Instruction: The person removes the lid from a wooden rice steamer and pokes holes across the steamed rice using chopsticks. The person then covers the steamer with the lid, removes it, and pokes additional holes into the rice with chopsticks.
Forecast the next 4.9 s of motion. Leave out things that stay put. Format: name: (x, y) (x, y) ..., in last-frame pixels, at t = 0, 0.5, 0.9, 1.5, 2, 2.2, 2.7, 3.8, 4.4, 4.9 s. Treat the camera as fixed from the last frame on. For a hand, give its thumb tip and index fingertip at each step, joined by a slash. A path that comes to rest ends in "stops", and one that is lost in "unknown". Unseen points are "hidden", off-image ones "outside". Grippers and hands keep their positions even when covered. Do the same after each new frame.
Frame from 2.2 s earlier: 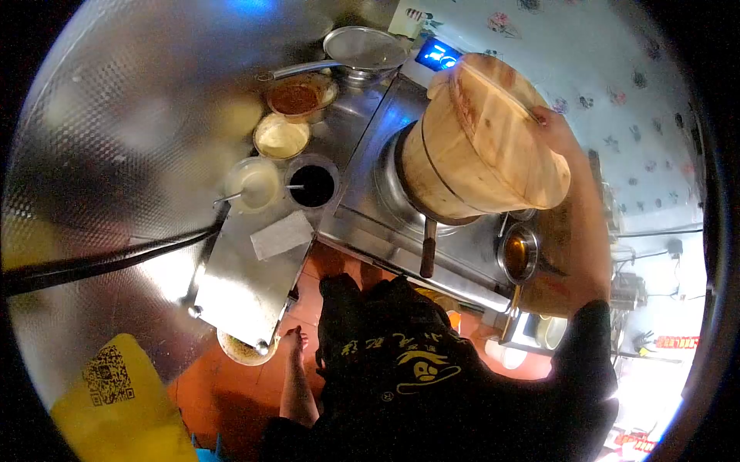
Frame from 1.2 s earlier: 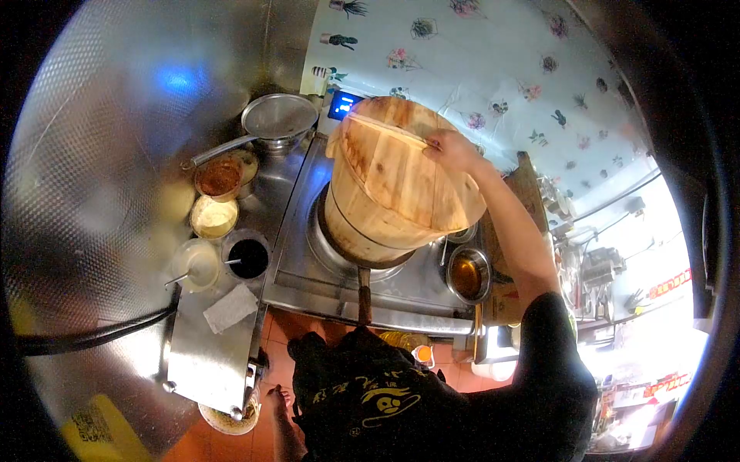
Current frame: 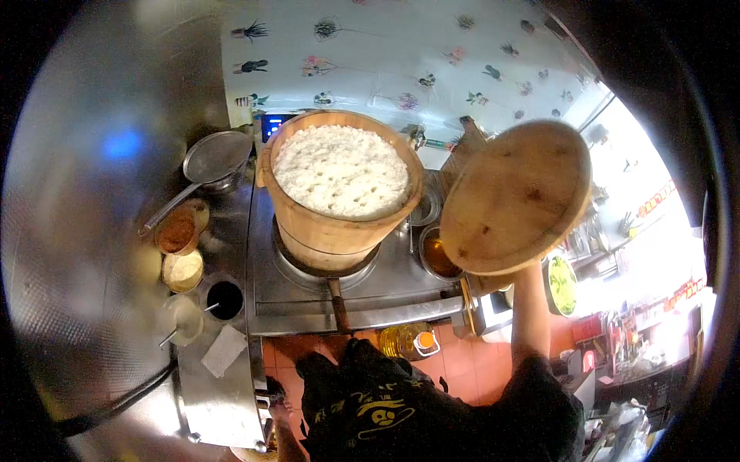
round wooden steamer lid: (516, 198) (456, 306) (327, 382) (229, 414) (233, 412) (231, 411) (226, 406) stops
pair of long wooden chopsticks: (467, 303) (467, 303) (467, 303) (467, 303) (467, 303) (467, 303) (467, 303) (377, 315) (494, 188) (478, 164)
left hand: (277, 393)/(281, 394) (303, 388)/(303, 382) outside/(313, 443) outside (274, 448)/(272, 437) (284, 438)/(287, 431) (299, 429)/(308, 426) (397, 254)/(407, 250) (325, 309)/(324, 307) (279, 364)/(287, 365)
right hand: (518, 191)/(511, 186) (453, 335)/(444, 330) (366, 388)/(358, 388) (243, 406)/(242, 407) (356, 377)/(348, 379) (439, 327)/(443, 324) (478, 326)/(480, 321) (483, 277)/(472, 266) (543, 163)/(533, 159) (516, 117)/(509, 117)

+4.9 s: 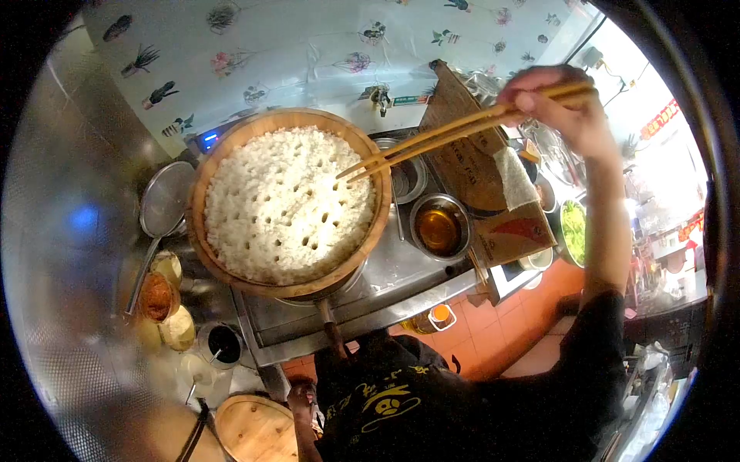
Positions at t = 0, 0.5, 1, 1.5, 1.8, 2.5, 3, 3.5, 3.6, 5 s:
pair of long wooden chopsticks: (462, 127) (395, 105) (355, 151) (352, 166) (345, 175) (362, 168) (376, 166) (368, 160) (366, 162) (364, 157)
right hand: (522, 102)/(507, 97) (408, 71)/(403, 75) (357, 145)/(357, 144) (357, 155)/(352, 149) (344, 153)/(348, 154) (354, 156)/(363, 150) (359, 162)/(361, 153) (353, 154)/(385, 154) (353, 154)/(383, 155) (360, 160)/(367, 158)

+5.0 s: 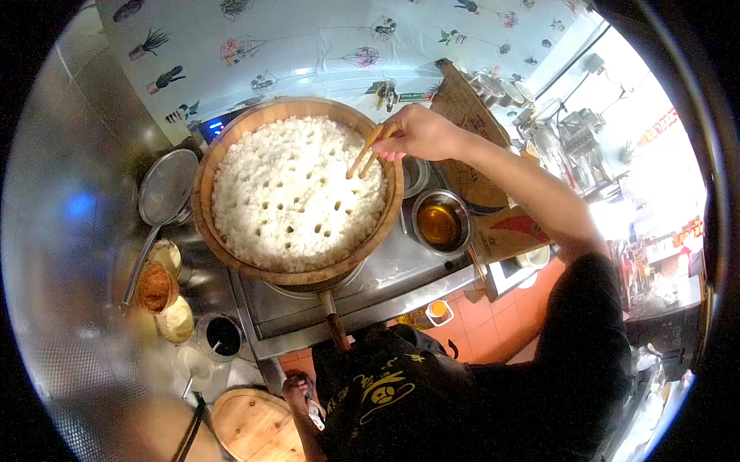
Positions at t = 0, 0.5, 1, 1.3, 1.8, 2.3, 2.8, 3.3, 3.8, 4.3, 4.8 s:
pair of long wooden chopsticks: (370, 150) (368, 146) (461, 98) (456, 107) (394, 155) (379, 171) (370, 175) (370, 172) (374, 177) (377, 171) (389, 165)
left hand: (297, 378)/(298, 379) (289, 377)/(293, 377) (290, 372)/(294, 371) (284, 372)/(290, 371) (291, 377)/(295, 378) (290, 373)/(293, 374) (295, 368)/(297, 369) (289, 367)/(293, 370) (277, 367)/(285, 367) (288, 372)/(294, 374) (287, 362)/(289, 368)
right hand: (379, 148)/(384, 147) (365, 154)/(364, 147) (495, 36)/(485, 38) (474, 68)/(464, 73) (386, 156)/(385, 158) (398, 168)/(403, 154) (386, 171)/(397, 161) (383, 168)/(398, 160) (383, 170)/(393, 158) (393, 155)/(400, 146) (424, 135)/(443, 128)

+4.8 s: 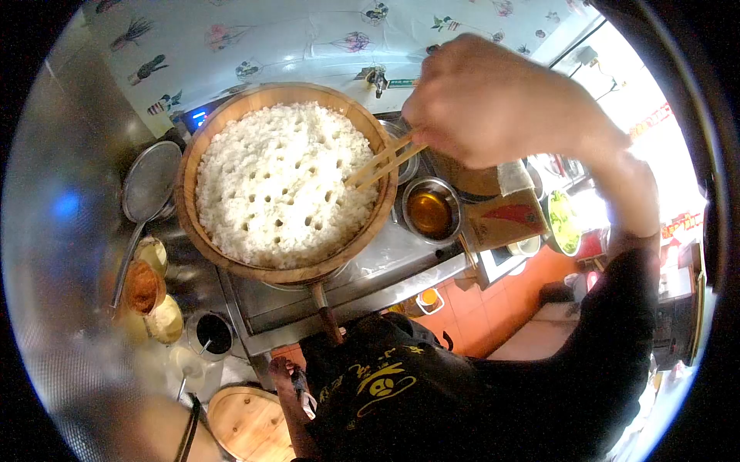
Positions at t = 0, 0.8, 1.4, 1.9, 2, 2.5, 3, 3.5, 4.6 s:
pair of long wooden chopsticks: (391, 156) (352, 176) (357, 175) (374, 166) (377, 164) (489, 125) (422, 149) (351, 185) (324, 206)
left hand: (279, 357)/(282, 363) (277, 367)/(282, 367) (281, 367)/(285, 369) (268, 368)/(273, 368) (271, 367)/(273, 368) (282, 362)/(285, 364) (280, 364)/(280, 365) (274, 365)/(282, 366) (280, 355)/(280, 357)
right hand: (430, 124)/(450, 117) (378, 178)/(382, 170) (378, 167)/(373, 161) (367, 180)/(366, 172) (369, 176)/(371, 171) (550, 44)/(531, 52) (423, 138)/(422, 137) (343, 195)/(345, 188) (352, 206)/(353, 194)

